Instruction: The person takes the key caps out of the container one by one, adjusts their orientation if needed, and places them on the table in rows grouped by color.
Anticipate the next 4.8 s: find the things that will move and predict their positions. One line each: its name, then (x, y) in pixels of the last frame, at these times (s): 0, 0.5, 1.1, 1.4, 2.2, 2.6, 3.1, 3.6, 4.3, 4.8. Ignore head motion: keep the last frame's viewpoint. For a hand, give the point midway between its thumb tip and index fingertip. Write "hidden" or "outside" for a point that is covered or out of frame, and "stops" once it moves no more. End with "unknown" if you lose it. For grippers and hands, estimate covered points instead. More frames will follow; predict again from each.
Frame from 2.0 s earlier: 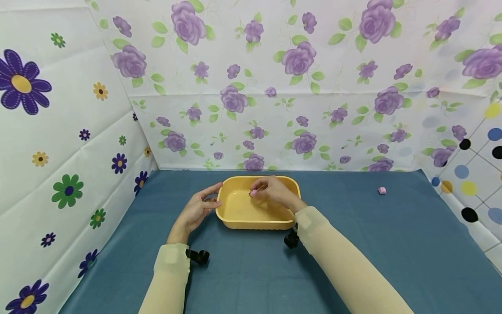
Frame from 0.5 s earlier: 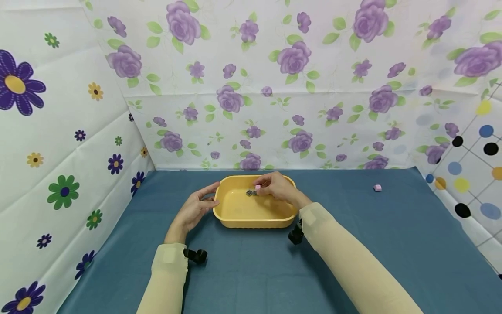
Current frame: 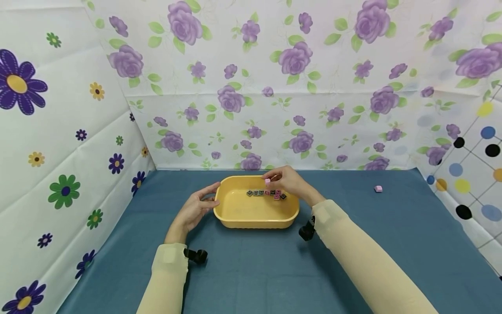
pink key cap: (267, 181) (284, 175) (313, 173) (327, 173) (359, 173) (363, 177) (364, 178) (365, 181) stops
right hand: (260, 181) (278, 176) (305, 173) (320, 172) (350, 171) (353, 175) (355, 176) (356, 179) stops

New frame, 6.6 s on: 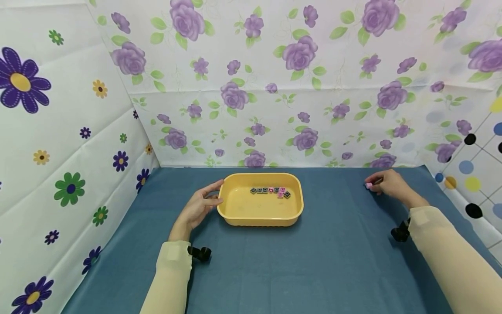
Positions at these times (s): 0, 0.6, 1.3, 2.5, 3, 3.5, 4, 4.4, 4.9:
right hand: (361, 184) (362, 185) (362, 178) (325, 163) (305, 163) (285, 167) (273, 172) (266, 177) (263, 180)

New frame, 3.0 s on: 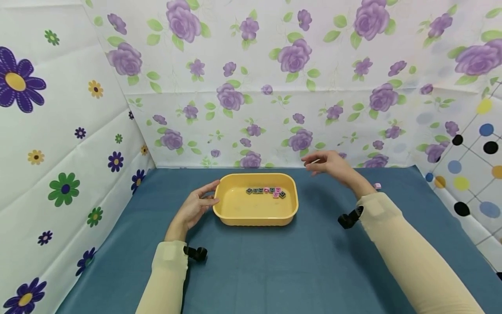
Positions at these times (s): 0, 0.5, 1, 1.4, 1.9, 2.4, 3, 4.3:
pink key cap: (267, 190) (267, 190) (267, 190) (267, 190) (267, 190) (260, 196) (258, 197) (253, 192)
right hand: (300, 163) (280, 167) (269, 172) (262, 177) (259, 180) (255, 184) (253, 190) (249, 191)

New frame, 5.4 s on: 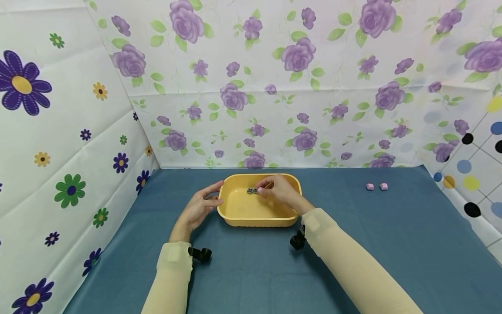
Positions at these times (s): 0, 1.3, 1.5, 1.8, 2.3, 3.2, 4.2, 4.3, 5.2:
pink key cap: (260, 189) (278, 177) (283, 176) (292, 174) (311, 174) (347, 176) (358, 181) (358, 181) (356, 185)
right hand: (255, 189) (272, 177) (276, 175) (284, 173) (304, 173) (338, 175) (349, 180) (349, 181) (348, 184)

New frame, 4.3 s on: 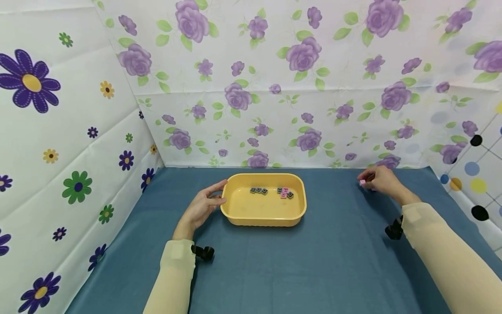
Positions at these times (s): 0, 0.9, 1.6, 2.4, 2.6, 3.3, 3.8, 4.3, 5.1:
pink key cap: (284, 195) (284, 195) (284, 195) (284, 195) (284, 195) (284, 195) (284, 195) (284, 195) (274, 197)
right hand: (354, 182) (352, 185) (351, 183) (327, 167) (318, 168) (292, 172) (277, 179) (272, 184) (264, 187)

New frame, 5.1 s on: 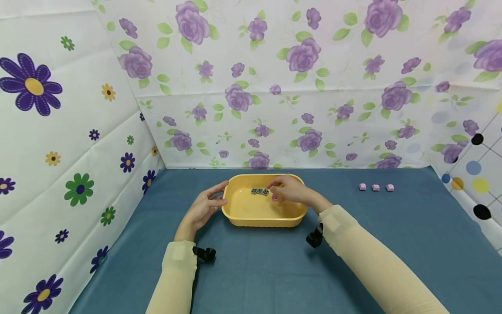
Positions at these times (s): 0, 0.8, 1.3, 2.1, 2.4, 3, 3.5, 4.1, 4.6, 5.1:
pink key cap: (275, 197) (271, 200) (268, 195) (272, 191) (272, 190) (274, 189) stops
right hand: (265, 187) (265, 197) (264, 198) (266, 189) (266, 190) (267, 188) stops

